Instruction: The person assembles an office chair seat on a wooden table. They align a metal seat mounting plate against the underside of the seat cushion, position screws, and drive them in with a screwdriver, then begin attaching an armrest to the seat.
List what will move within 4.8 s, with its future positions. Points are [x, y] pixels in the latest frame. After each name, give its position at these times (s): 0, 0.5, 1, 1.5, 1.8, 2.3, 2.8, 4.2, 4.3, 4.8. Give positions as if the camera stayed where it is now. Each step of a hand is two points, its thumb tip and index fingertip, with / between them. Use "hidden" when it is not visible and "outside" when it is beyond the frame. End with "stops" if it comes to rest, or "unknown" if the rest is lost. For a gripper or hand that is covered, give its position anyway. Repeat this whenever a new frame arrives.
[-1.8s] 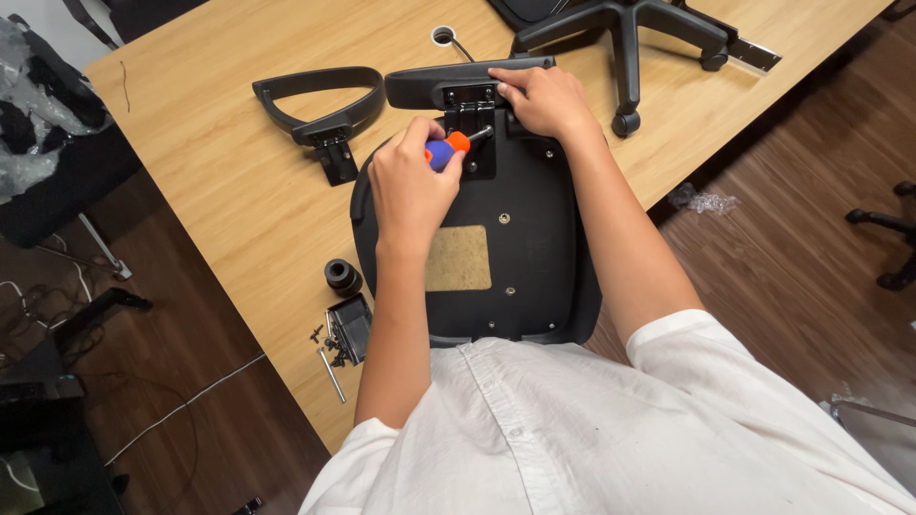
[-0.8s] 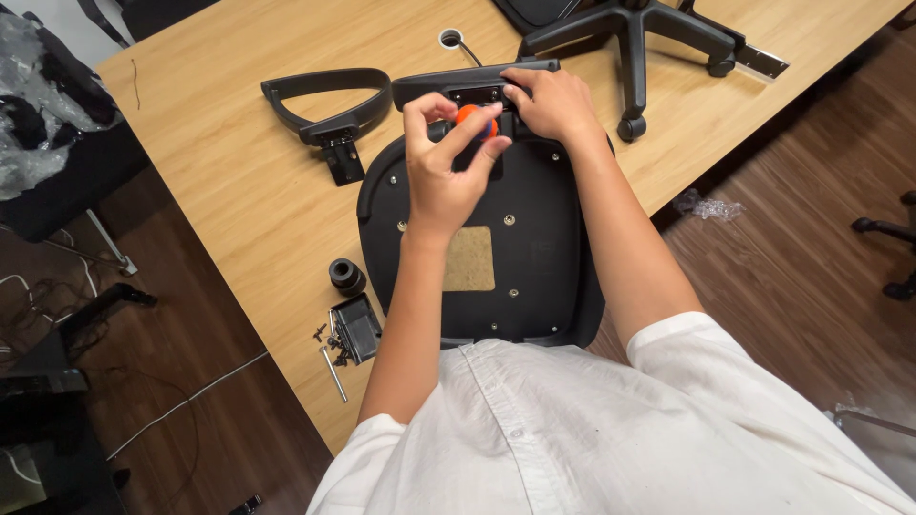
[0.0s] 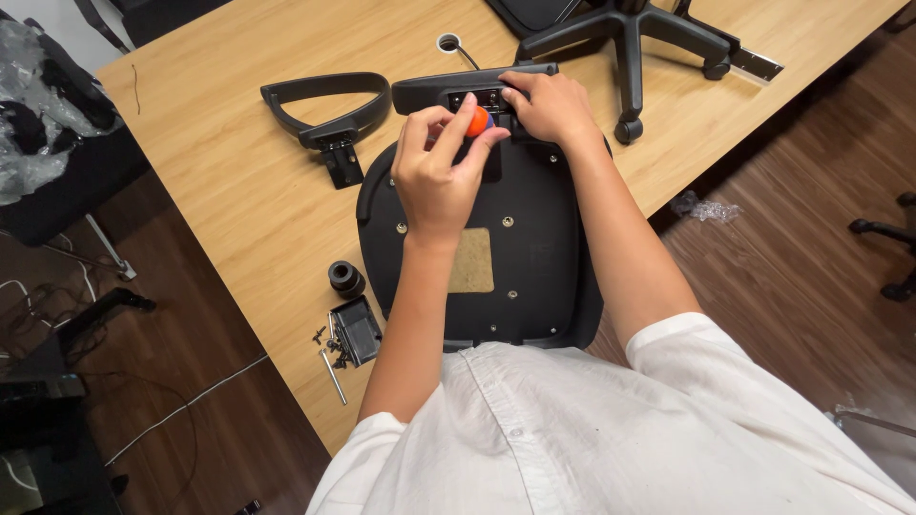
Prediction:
orange and blue screwdriver: [479, 124] [499, 136] [481, 115] [477, 118] [474, 115] [476, 119] [475, 112] [483, 119] stops
left hand: [502, 133]/[474, 94] [512, 153]/[511, 124] [467, 130]/[481, 91] [473, 126]/[473, 107] [460, 131]/[472, 93] [468, 124]/[474, 93] [485, 124]/[477, 95] [473, 126]/[490, 89] [470, 122]/[490, 82] [469, 127]/[489, 80]
right hand: [506, 91]/[504, 76] [505, 92]/[503, 76] [506, 90]/[505, 75] [506, 93]/[508, 74] [503, 94]/[529, 74] [500, 101]/[500, 77] [502, 96]/[511, 78] stops

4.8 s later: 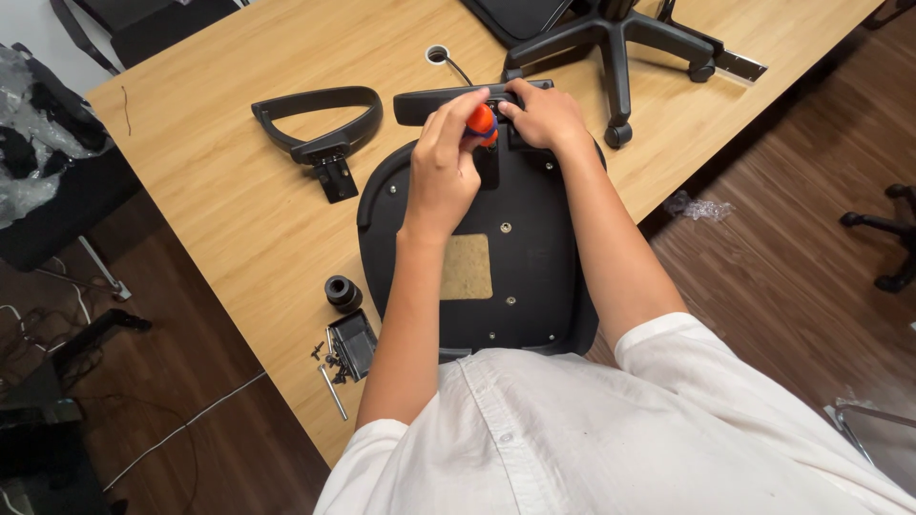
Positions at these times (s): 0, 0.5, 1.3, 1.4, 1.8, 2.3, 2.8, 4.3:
orange and blue screwdriver: [484, 126] [483, 128] [482, 124] [479, 126] [484, 126] [483, 131] [484, 127] [371, 172]
left hand: [471, 140]/[490, 94] [493, 137]/[486, 106] [478, 131]/[486, 100] [494, 137]/[484, 104] [480, 136]/[486, 102] [496, 139]/[487, 108] [503, 134]/[490, 104] [369, 171]/[332, 157]

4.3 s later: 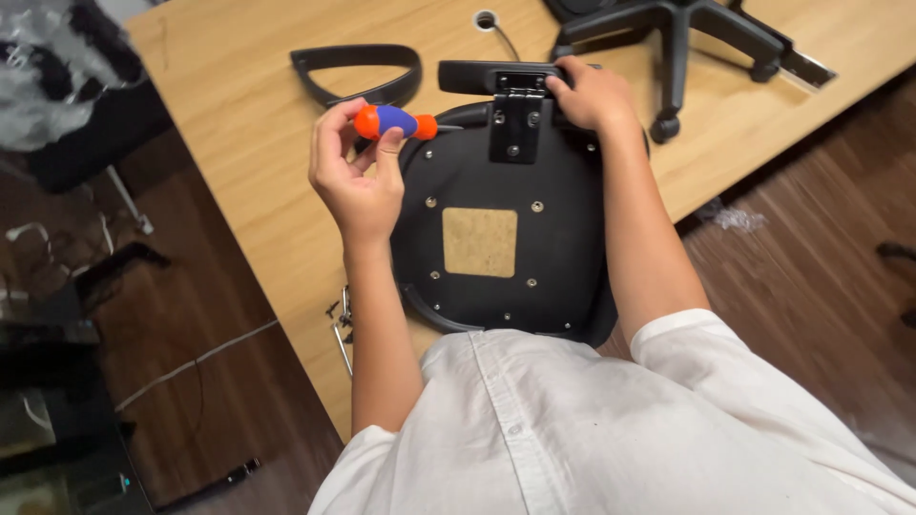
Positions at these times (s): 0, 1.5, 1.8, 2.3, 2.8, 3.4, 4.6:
orange and blue screwdriver: [402, 124] [464, 97] [439, 143] [379, 285] [374, 291] [375, 274] [565, 133]
black chair seat: [504, 229] [530, 184] [527, 200] stops
black armrest with metal bracket: [517, 79] [494, 58] [479, 87] stops
small black screw: hidden hidden hidden hidden hidden [340, 312] [503, 126]
left hand: [400, 124]/[364, 103] [465, 98]/[435, 79] [444, 146]/[416, 125] [327, 351]/[320, 352] [357, 334]/[343, 329] [345, 313]/[335, 308] [504, 131]/[492, 111]
right hand: [548, 81]/[558, 63] [515, 57]/[511, 44] [448, 171]/[430, 135] [389, 300]/[379, 279] [381, 305]/[380, 285] [380, 290]/[379, 280] [558, 124]/[541, 133]

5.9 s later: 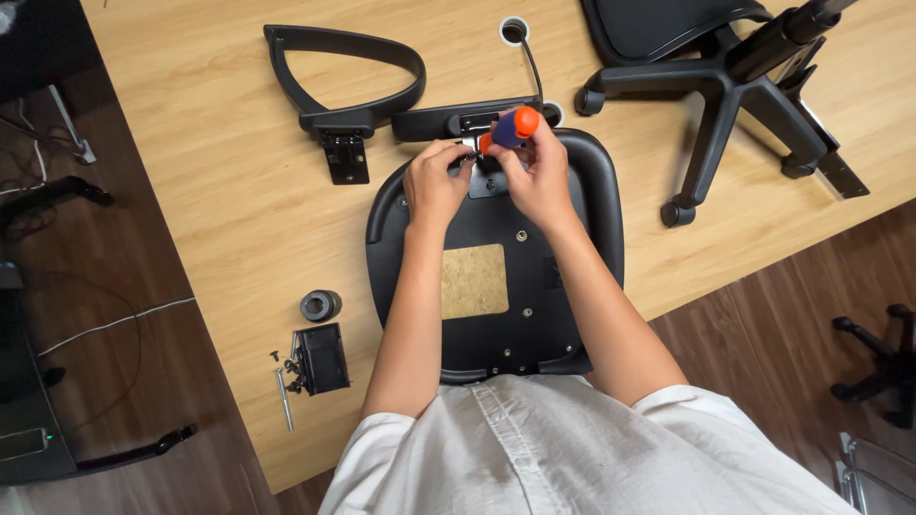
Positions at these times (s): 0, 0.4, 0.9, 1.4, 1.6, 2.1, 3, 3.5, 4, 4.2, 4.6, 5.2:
orange and blue screwdriver: [504, 134] [505, 131] [496, 134] [480, 137] [471, 142] [465, 136] [479, 128] [467, 146] stops
left hand: [472, 160]/[466, 149] [474, 157]/[465, 151] [468, 162]/[458, 135] [471, 158]/[462, 139] [463, 157]/[463, 134] [467, 155]/[459, 143] [471, 152]/[464, 126] [470, 161]/[470, 126] [479, 153]/[464, 113] [482, 150]/[464, 118] [476, 153]/[466, 120] [474, 150]/[454, 113]
right hand: [492, 146]/[503, 118] [493, 145]/[503, 115] [484, 150]/[493, 119] [472, 149]/[476, 121] [459, 153]/[469, 123] [467, 152]/[453, 117] [450, 147]/[476, 110] [461, 167]/[460, 120] [463, 159]/[461, 118] [452, 166]/[466, 123] [456, 162]/[469, 123] [463, 168]/[454, 128]

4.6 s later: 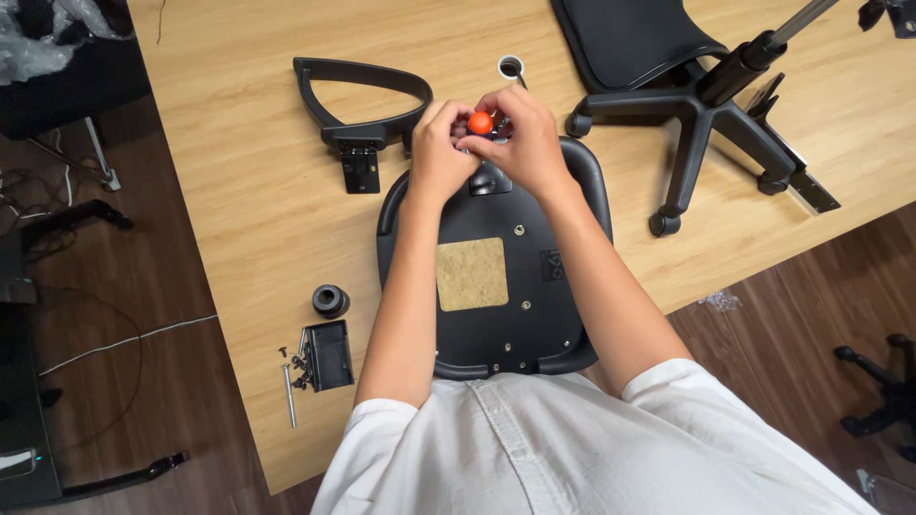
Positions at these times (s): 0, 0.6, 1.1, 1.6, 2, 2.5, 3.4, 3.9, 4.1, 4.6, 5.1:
orange and blue screwdriver: [479, 126] [478, 125] [480, 126] [472, 126] [469, 128] [476, 126] [463, 127] [471, 123] [470, 121] [469, 123] [417, 136]
left hand: [481, 141]/[473, 109] [480, 136]/[463, 103] [478, 141]/[462, 95] [474, 142]/[459, 96] [477, 137]/[455, 99] [473, 137]/[456, 98] [468, 138]/[457, 101] [473, 136]/[454, 92] [477, 131]/[452, 92] [471, 136]/[460, 98] [430, 130]/[408, 108]
right hand: [464, 141]/[475, 106] [471, 142]/[463, 107] [472, 141]/[464, 104] [468, 141]/[465, 102] [458, 146]/[462, 107] [462, 140]/[463, 105] [460, 142]/[459, 106] [461, 139]/[472, 105] [470, 135]/[463, 100] [467, 137]/[466, 91] [499, 132]/[502, 108]

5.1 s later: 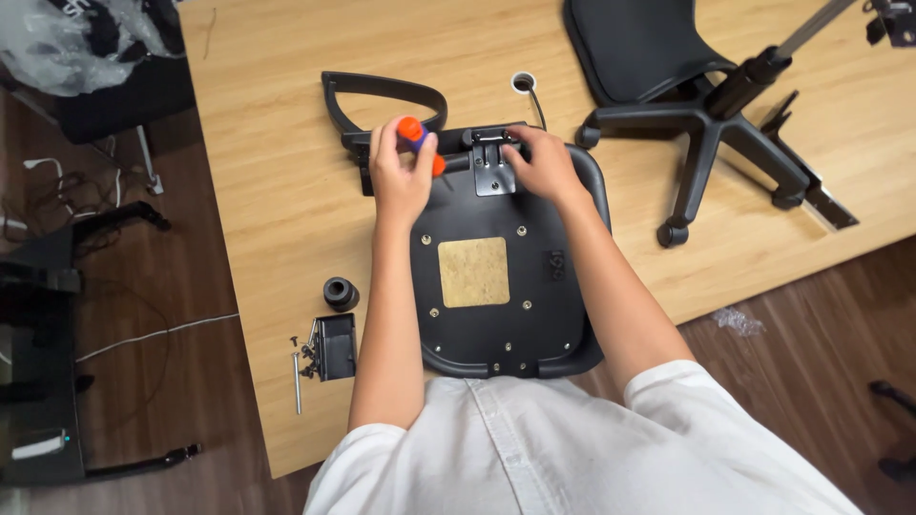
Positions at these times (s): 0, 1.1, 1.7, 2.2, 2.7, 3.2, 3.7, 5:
orange and blue screwdriver: [422, 146] [395, 268] [395, 260] [377, 265] [382, 253] [385, 270] [395, 290] [423, 214]
black chair seat: [498, 259] [511, 289] [487, 290] [461, 250] [465, 240] [501, 231] [509, 235] [511, 236]
black armrest with metal bracket: [484, 137] [521, 161] [534, 169] [574, 200] [581, 208] [617, 219] [629, 220] [626, 215]
left hand: [435, 141]/[415, 121] [416, 266]/[387, 259] [418, 264]/[391, 257] [404, 275]/[375, 264] [396, 248]/[381, 251] [403, 271]/[390, 280] [412, 286]/[407, 282] [387, 228]/[373, 213]
right hand: [504, 149]/[508, 127] [534, 187]/[571, 171] [546, 207]/[579, 192] [557, 215]/[594, 224] [541, 232]/[583, 210] [517, 215]/[534, 186] [524, 208]/[545, 177] [439, 202]/[438, 206]

